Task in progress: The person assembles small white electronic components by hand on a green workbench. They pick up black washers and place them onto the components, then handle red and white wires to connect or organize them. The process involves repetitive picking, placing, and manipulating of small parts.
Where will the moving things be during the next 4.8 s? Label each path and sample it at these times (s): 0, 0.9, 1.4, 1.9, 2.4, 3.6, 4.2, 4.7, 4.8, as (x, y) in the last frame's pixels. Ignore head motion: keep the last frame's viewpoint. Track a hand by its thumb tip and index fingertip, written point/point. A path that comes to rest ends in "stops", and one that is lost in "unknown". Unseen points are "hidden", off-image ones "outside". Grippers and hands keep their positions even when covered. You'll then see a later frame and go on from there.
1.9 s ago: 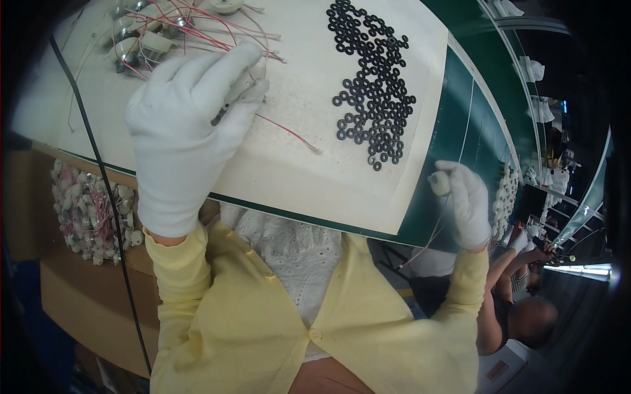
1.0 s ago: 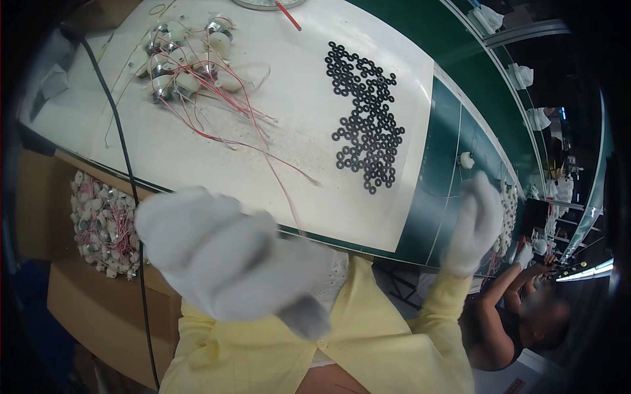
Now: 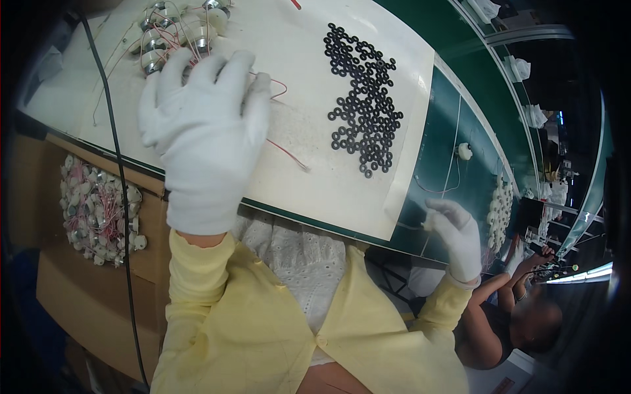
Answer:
white motor with wires: (431, 221) (416, 196) (413, 181) (466, 243) (411, 180) (404, 188) (403, 179) (422, 193) (422, 193)
left hand: (256, 80)/(250, 62) (276, 126)/(277, 100) (287, 133)/(286, 103) (285, 133)/(284, 104) (289, 132)/(287, 104) (288, 131)/(286, 106) (288, 133)/(287, 107) (276, 135)/(281, 105) (275, 134)/(281, 106)
right hand: (432, 217)/(427, 204) (413, 205)/(416, 175) (418, 188)/(412, 168) (463, 249)/(467, 231) (410, 194)/(411, 167) (410, 198)/(406, 177) (415, 192)/(407, 171) (418, 236)/(426, 216) (422, 231)/(436, 210)

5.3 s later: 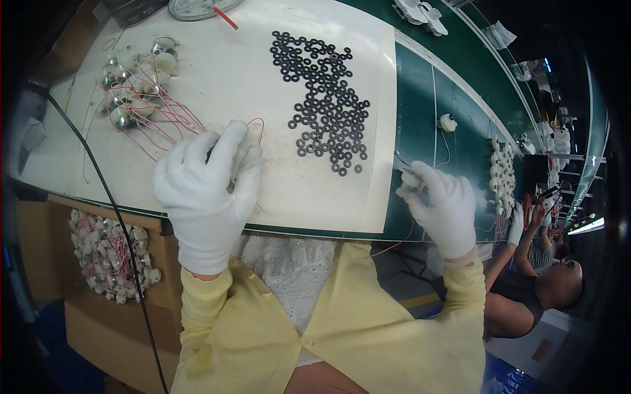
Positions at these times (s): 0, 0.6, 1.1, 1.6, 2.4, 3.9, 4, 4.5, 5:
white motor with wires: (411, 178) (461, 156) (455, 139) stops
white motor with wires: (238, 164) (240, 166) (210, 180) (275, 162) hidden (400, 197) (403, 201) (486, 290) (392, 177)
bunch of wired white motors: (136, 84) (136, 84) (136, 84) (136, 84) (126, 80) (160, 113) stops
left hand: (242, 157)/(240, 128) (245, 158)/(246, 124) (232, 154)/(187, 120) (293, 186)/(283, 130) (230, 68)/(214, 43) (262, 152)/(265, 116) (260, 148)/(259, 118) (269, 157)/(263, 126) (270, 154)/(261, 128)
right hand: (406, 188)/(418, 163) (457, 166)/(461, 150) (471, 150)/(482, 128) (250, 182)/(222, 211) (486, 320)/(443, 314) (397, 214)/(399, 185) (397, 211)/(404, 180) (471, 291)/(477, 274) (393, 189)/(393, 168)

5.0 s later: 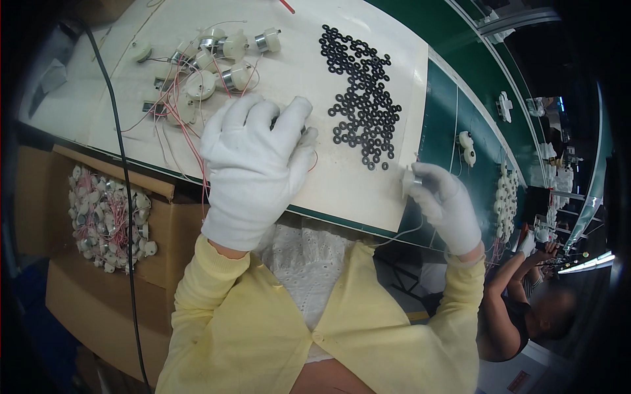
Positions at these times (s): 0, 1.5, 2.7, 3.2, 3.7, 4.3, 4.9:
white motor with wires: (411, 181) (396, 190) (455, 200) (467, 193) (474, 169) stops
white motor with wires: hidden (304, 141) (294, 141) (296, 144) (303, 162) (371, 254) (414, 174)
left hand: (305, 137)/(303, 109) (306, 142)/(304, 110) (301, 143)/(302, 111) (301, 147)/(306, 112) (309, 164)/(304, 122) (430, 178)/(440, 147) (337, 81)/(315, 84)
right hand: (410, 193)/(412, 174) (397, 195)/(406, 186) (437, 199)/(454, 193) (461, 191)/(469, 185) (487, 186)/(493, 173) (453, 181)/(403, 190) (413, 177)/(412, 160)

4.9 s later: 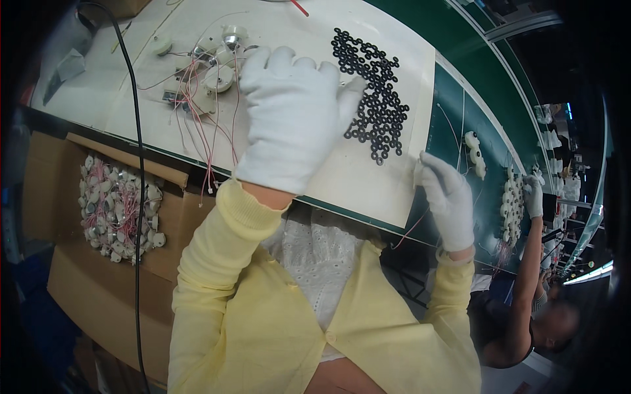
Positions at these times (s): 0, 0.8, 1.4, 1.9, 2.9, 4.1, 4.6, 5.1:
white motor with wires: (421, 173) (411, 155) (415, 175) (446, 197) (446, 197) (447, 188) (440, 156) (428, 151)
left hand: (347, 80)/(326, 82) (339, 120)/(334, 91) (337, 124)/(338, 93) (334, 128)/(337, 96) (333, 125)/(336, 97) (333, 127)/(335, 99) stops
right hand: (420, 176)/(419, 159) (410, 162)/(410, 142) (414, 182)/(412, 165) (442, 228)/(441, 208) (448, 146)/(443, 127) (438, 184)/(441, 176) (443, 146)/(433, 139) (426, 149)/(423, 136)

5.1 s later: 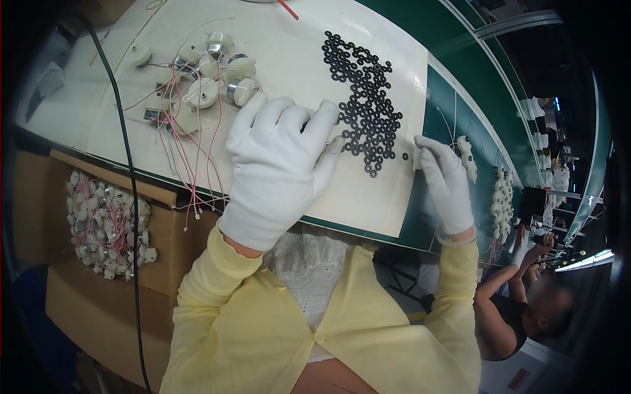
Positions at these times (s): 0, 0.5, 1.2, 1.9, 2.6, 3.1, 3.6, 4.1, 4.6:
white motor with wires: (421, 158) (412, 181) (428, 193) (424, 209) (431, 222) (444, 220) (446, 210) (472, 186) (472, 186)
left hand: (328, 142)/(331, 110) (327, 142)/(331, 110) (326, 142)/(329, 111) (320, 140)/(325, 109) (315, 138)/(326, 108) (316, 136)/(328, 108) (316, 139)/(325, 107) stops
right hand: (419, 156)/(416, 141) (409, 184)/(413, 169) (433, 187)/(433, 176) (421, 231)/(432, 198) (423, 244)/(445, 234) (435, 215)/(445, 208) (442, 207)/(448, 198) (469, 209)/(477, 205) (402, 342)/(427, 338)

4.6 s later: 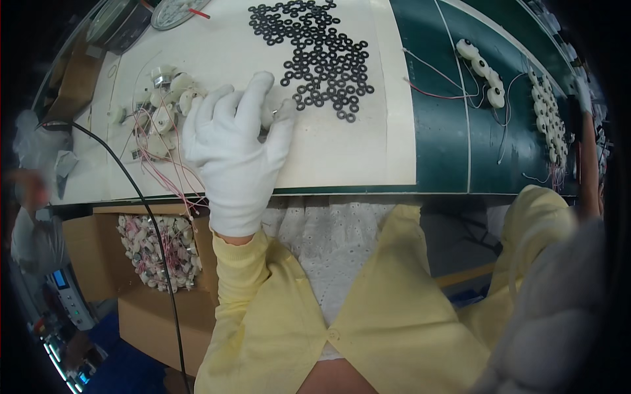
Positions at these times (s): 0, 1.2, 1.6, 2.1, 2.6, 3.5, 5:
white motor with wires: (270, 114) (327, 279) (374, 182) (538, 157) (440, 177) hidden (389, 116)
bunch of wired white motors: (164, 110) (164, 110) (164, 110) (170, 98) (162, 100) stops
left hand: (286, 108)/(270, 81) (358, 299)/(350, 253) (185, 107)/(153, 88) (179, 93)/(153, 72) (135, 101)/(124, 97) (174, 122)/(148, 98) (222, 144)/(196, 109)
right hand: (426, 323)/(449, 322) (370, 341)/(263, 258) (421, 172)/(351, 128) (553, 147)/(520, 204) (446, 124)/(422, 142) (502, 137)/(509, 123) (389, 118)/(382, 99)

